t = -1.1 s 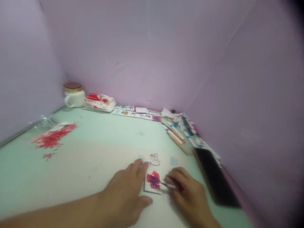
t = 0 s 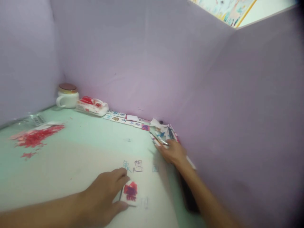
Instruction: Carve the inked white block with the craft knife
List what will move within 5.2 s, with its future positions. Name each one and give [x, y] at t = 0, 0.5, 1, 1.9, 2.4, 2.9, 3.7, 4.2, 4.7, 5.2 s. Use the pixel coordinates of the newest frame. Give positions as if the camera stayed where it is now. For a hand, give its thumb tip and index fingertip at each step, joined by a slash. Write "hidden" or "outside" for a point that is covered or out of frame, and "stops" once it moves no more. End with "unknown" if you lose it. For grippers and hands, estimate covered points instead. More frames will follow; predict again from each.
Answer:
white block with red and purple ink: [130, 192] [129, 194] [131, 190] [127, 205] stops
craft knife with silver tip: [163, 142] [161, 141] [162, 152] [148, 193] [147, 198] [144, 198] stops
left hand: [122, 204]/[129, 181] [119, 205]/[129, 183] [125, 202]/[128, 187] [125, 220]/[126, 199] [125, 217]/[125, 200] [125, 217]/[127, 198] [127, 215]/[126, 197] [127, 216]/[126, 198] [127, 215]/[127, 198] [124, 217]/[130, 188]
right hand: [160, 144]/[164, 147] [159, 141]/[162, 142] [154, 151]/[157, 153] [150, 195]/[147, 192] [147, 198]/[144, 199] [146, 198]/[142, 196] [146, 202]/[140, 199] [146, 199]/[142, 197] [146, 201]/[142, 200] [145, 200]/[141, 200]

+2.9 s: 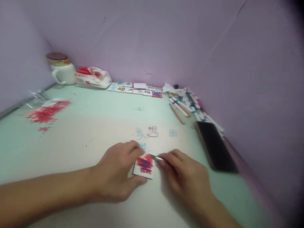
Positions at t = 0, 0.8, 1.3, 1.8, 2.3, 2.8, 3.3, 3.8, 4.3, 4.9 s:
left hand: [144, 176]/[144, 160] [145, 174]/[142, 160] [145, 175]/[142, 160] [146, 174]/[143, 160] [143, 176]/[146, 152] stops
right hand: [164, 160]/[159, 158] [164, 164]/[158, 161] [165, 161]/[160, 159] [164, 162]/[160, 162] [164, 162]/[159, 162] [163, 161]/[157, 159] [166, 161]/[161, 160] [163, 161]/[159, 162] [163, 161]/[161, 165] [163, 162]/[163, 170]

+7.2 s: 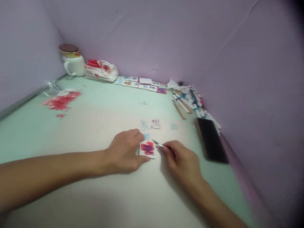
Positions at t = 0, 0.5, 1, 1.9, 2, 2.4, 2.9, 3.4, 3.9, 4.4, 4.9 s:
white block with red and purple ink: [147, 149] [144, 148] [137, 127] [139, 130] [140, 134] [142, 148] stops
craft knife with silver tip: [164, 148] [165, 146] [166, 144] [162, 144] [164, 144] [163, 147] [161, 149] [157, 150] [156, 148] stops
left hand: [147, 156]/[142, 146] [142, 154]/[138, 144] [134, 116]/[140, 138] [135, 123]/[139, 137] [140, 140]/[140, 139] [140, 155]/[141, 141] [139, 153]/[141, 143] [140, 154]/[141, 144] [140, 155]/[140, 146] stops
right hand: [165, 147]/[163, 149] [166, 146]/[164, 148] [169, 145]/[164, 147] [165, 145]/[161, 148] [166, 145]/[162, 148] [165, 147]/[161, 148] [162, 149]/[158, 148] [163, 152]/[156, 147] [162, 150]/[155, 149] [162, 149]/[155, 148] [161, 148]/[155, 146]

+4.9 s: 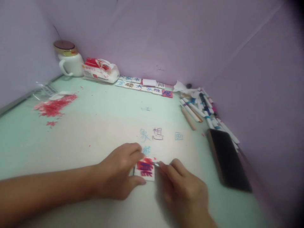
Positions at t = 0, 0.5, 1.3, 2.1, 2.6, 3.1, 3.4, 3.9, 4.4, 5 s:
white block with red and purple ink: [145, 168] [145, 169] [143, 175] [145, 168] [146, 170] [146, 170] [146, 169] [146, 169] [147, 165] [147, 159]
craft knife with silver tip: [161, 167] [162, 165] [173, 158] [168, 166] [163, 169] [162, 169] [161, 167] [163, 163] [167, 167] [166, 171]
left hand: [142, 176]/[141, 166] [141, 176]/[143, 165] [139, 181]/[145, 166] [142, 176]/[145, 160] [142, 180]/[144, 161] [142, 178]/[147, 161] [141, 179]/[149, 158] [140, 177]/[149, 158] [139, 170]/[151, 149] [141, 168]/[150, 154]
right hand: [168, 171]/[159, 166] [169, 166]/[159, 164] [175, 161]/[171, 157] [171, 170]/[167, 164] [169, 173]/[161, 167] [170, 173]/[161, 169] [170, 171]/[159, 165] [169, 168]/[162, 162] [170, 171]/[165, 167] [169, 171]/[164, 170]

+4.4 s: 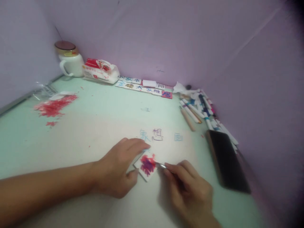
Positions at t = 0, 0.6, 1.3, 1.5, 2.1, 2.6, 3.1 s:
craft knife with silver tip: [166, 168] [166, 171] [164, 170] [164, 169] [164, 164] [168, 167] [163, 173]
left hand: [138, 171]/[151, 149] [140, 169]/[149, 155] [145, 168]/[150, 161] stops
right hand: [170, 171]/[164, 168] [169, 172]/[163, 171] [167, 169]/[163, 171] [167, 168]/[164, 170] [169, 166]/[165, 168] [170, 168]/[166, 167] [168, 174]/[162, 174]

